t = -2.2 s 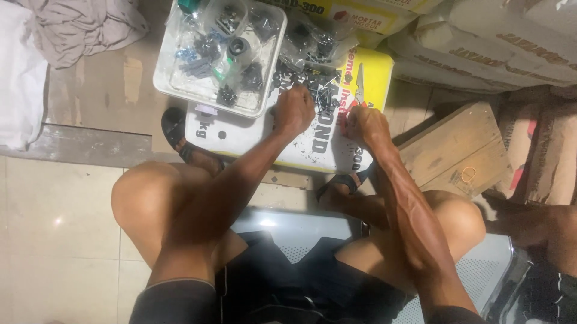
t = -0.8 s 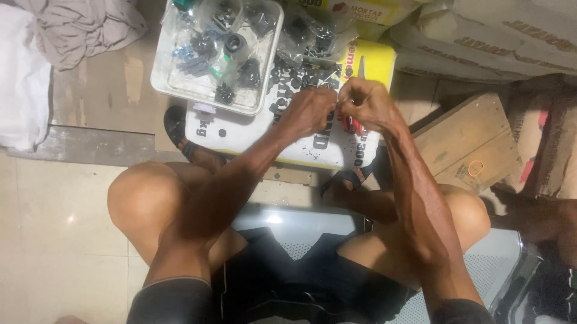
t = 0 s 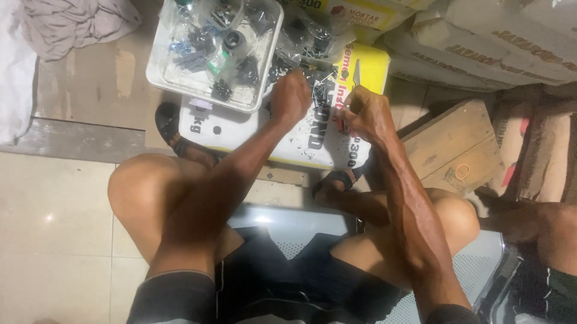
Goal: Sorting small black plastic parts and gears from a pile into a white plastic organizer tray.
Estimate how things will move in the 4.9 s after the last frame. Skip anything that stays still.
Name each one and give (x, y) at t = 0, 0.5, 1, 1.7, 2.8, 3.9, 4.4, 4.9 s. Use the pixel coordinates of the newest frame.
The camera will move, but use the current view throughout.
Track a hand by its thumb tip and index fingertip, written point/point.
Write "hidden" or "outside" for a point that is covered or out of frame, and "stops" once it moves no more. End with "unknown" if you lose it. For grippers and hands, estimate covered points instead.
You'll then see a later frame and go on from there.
thin metal pin with small black parts: hidden hidden (339, 105) (335, 98) (335, 95) hidden (338, 88) (356, 97)
left hand: (303, 87)/(305, 89) (305, 92)/(304, 88) (324, 101)/(341, 92) (323, 99)/(325, 103) (329, 94)/(330, 99) (316, 87)/(313, 92) (328, 92)/(334, 83) (341, 98)/(339, 100)
right hand: (341, 114)/(344, 108) (341, 117)/(337, 109) (341, 114)/(341, 110) (345, 93)/(341, 88) (338, 100)/(337, 97) (341, 102)/(339, 93) (350, 99)/(345, 93) (362, 100)/(357, 90)

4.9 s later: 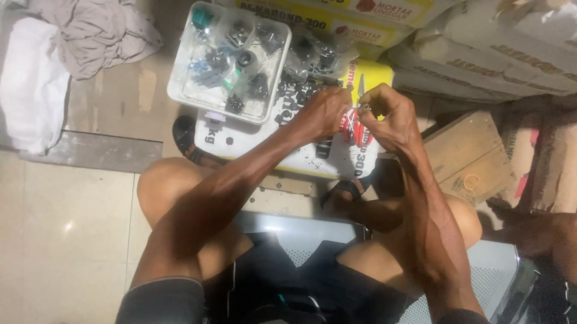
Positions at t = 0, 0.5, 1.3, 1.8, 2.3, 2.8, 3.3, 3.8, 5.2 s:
thin metal pin with small black parts: (360, 107) (348, 99) hidden hidden hidden (340, 107) (336, 108) (339, 109) (347, 100)
left hand: (346, 109)/(344, 110) (351, 104)/(351, 98) (315, 96)/(318, 86) (305, 101)/(305, 97) (309, 107)/(308, 103) (330, 109)/(326, 117) (330, 112)/(321, 124) (334, 100)/(331, 105) (336, 107)/(338, 112)
right hand: (365, 110)/(361, 101) (355, 103)/(355, 103) (369, 126)/(368, 123) (350, 120)/(357, 123) (329, 123)/(330, 123) (350, 103)/(349, 94) (338, 110)/(338, 110) (342, 109)/(343, 108) (357, 100)/(353, 98)

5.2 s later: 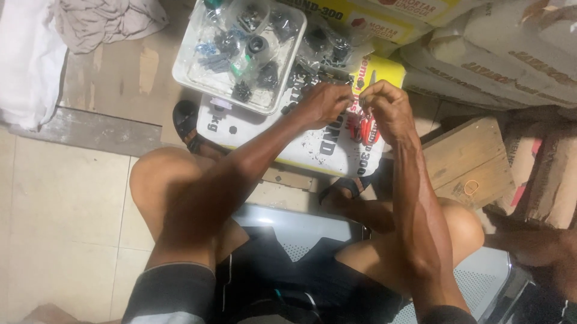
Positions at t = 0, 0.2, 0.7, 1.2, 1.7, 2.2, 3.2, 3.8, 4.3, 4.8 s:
thin metal pin with small black parts: (357, 97) (355, 97) (348, 97) (337, 102) (326, 96) hidden hidden (335, 110) (337, 115) (345, 110)
left hand: (345, 104)/(346, 109) (340, 99)/(336, 109) (336, 103)/(333, 111) (330, 96)/(328, 98) (310, 93)/(310, 89) (303, 108)/(303, 105) (308, 110)/(313, 107) (325, 113)/(329, 118) (332, 118)/(332, 124) (339, 105)/(337, 112)
right hand: (368, 98)/(363, 95) (361, 96)/(360, 92) (355, 101)/(351, 97) (338, 109)/(340, 105) (331, 100)/(331, 93) (341, 113)/(338, 108) (332, 117)/(327, 112) (340, 116)/(340, 109) (342, 115)/(342, 115) (342, 110)/(349, 112)

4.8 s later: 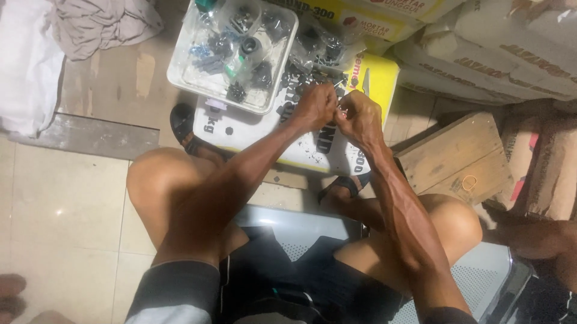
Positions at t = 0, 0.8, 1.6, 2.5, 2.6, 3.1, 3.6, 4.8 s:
thin metal pin with small black parts: (339, 107) hidden hidden (347, 88) (345, 92) (335, 101) hidden hidden
left hand: (333, 102)/(331, 109) (305, 104)/(305, 100) (316, 96)/(322, 89) (343, 85)/(336, 87) (344, 93)/(341, 95) (329, 101)/(331, 95) (311, 99)/(313, 98) (309, 97)/(312, 93)
right hand: (336, 107)/(343, 108) (345, 116)/(342, 113) (333, 107)/(335, 103) (352, 92)/(349, 92) (347, 96)/(345, 96) (334, 107)/(334, 103) (350, 113)/(344, 113) (350, 114)/(349, 115)

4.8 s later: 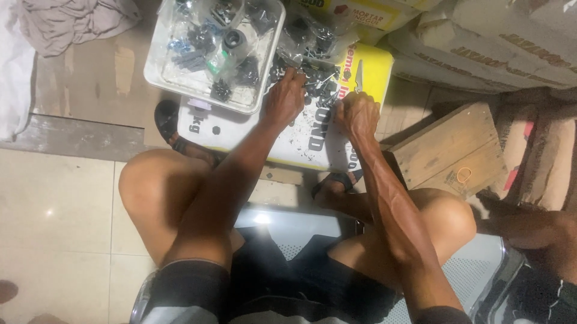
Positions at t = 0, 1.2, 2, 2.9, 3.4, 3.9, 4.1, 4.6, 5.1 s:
left hand: (301, 91)/(304, 86) (304, 87)/(309, 84) (320, 91)/(319, 84) (339, 72)/(335, 74) (331, 94)/(331, 88) (308, 87)/(311, 83) (310, 92)/(314, 93) (307, 94)/(308, 96) (325, 86)/(327, 88)
right hand: (345, 107)/(344, 108) (335, 104)/(331, 93) (349, 99)/(347, 82) (340, 79)/(338, 81) (341, 77)/(337, 81) (344, 117)/(340, 105) (346, 111)/(340, 107) (330, 103)/(324, 99) (331, 93)/(332, 90)

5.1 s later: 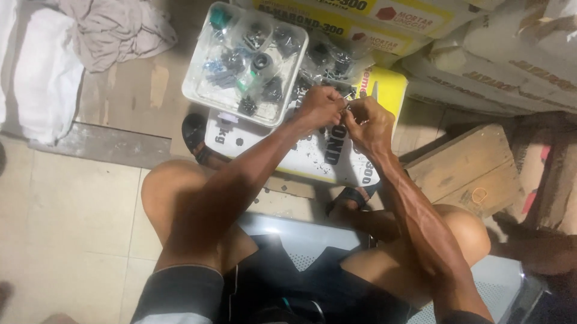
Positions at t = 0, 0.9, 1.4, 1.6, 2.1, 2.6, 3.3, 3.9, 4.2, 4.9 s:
thin metal pin with small black parts: (347, 105) hidden hidden hidden (341, 107) (363, 94) (356, 108) (360, 92) (353, 103) hidden
left hand: (342, 104)/(344, 106) (329, 98)/(324, 93) (337, 87)/(329, 92) (336, 87)/(333, 97) (333, 97)/(335, 96) (342, 98)/(343, 108) (337, 116)/(334, 122) (355, 84)/(347, 78) (349, 96)/(352, 101) (325, 101)/(320, 104)
right hand: (348, 110)/(349, 107) (352, 131)/(359, 127) (342, 113)/(342, 109) (344, 117)/(343, 112) (341, 114)/(341, 114) (375, 96)/(376, 89) (364, 111)/(361, 105) (371, 92)/(372, 89) (355, 105)/(359, 101) (352, 121)/(349, 118)

